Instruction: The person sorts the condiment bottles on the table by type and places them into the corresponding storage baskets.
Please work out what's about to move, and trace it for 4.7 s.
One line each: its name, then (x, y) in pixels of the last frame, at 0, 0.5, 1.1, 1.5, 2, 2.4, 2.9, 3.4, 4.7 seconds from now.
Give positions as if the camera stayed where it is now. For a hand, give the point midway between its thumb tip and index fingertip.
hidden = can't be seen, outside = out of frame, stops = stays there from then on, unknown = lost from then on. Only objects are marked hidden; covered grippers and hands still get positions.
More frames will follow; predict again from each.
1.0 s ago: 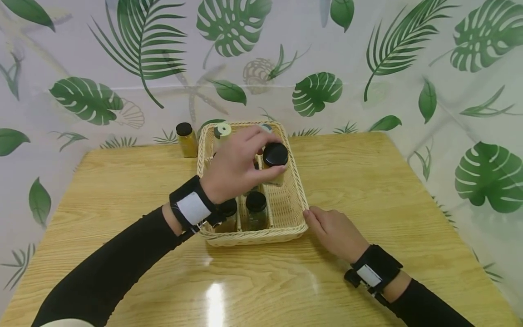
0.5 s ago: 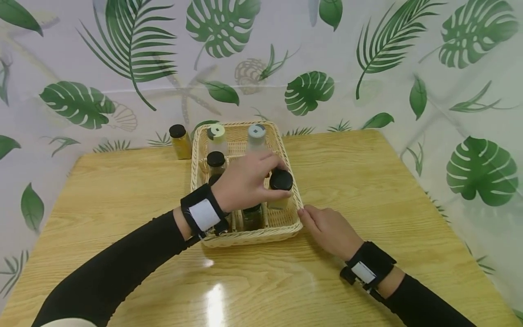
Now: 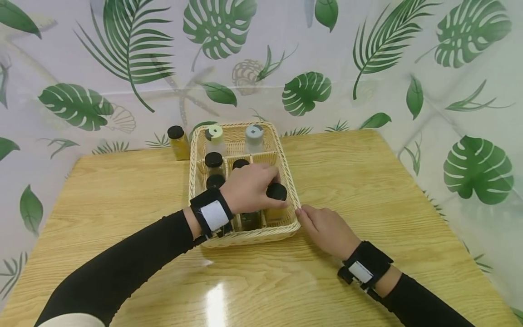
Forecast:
black-lidded jar of yellow spice: (179, 143) (179, 143) (179, 143) (179, 143) (179, 143) (179, 143) (178, 142) (177, 143) (170, 131)
left hand: (288, 193) (286, 194) (284, 194) (281, 187) (220, 147) (195, 145) (196, 135) (197, 136) (189, 125)

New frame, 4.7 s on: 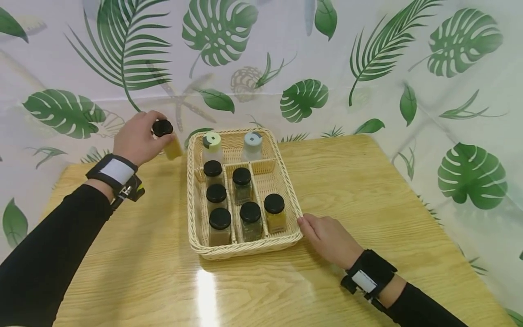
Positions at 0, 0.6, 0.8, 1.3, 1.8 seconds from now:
black-lidded jar of yellow spice: (168, 139) (191, 128) (213, 130) (259, 146) (273, 157)
left hand: (186, 131) (209, 119) (228, 121) (270, 138) (282, 149)

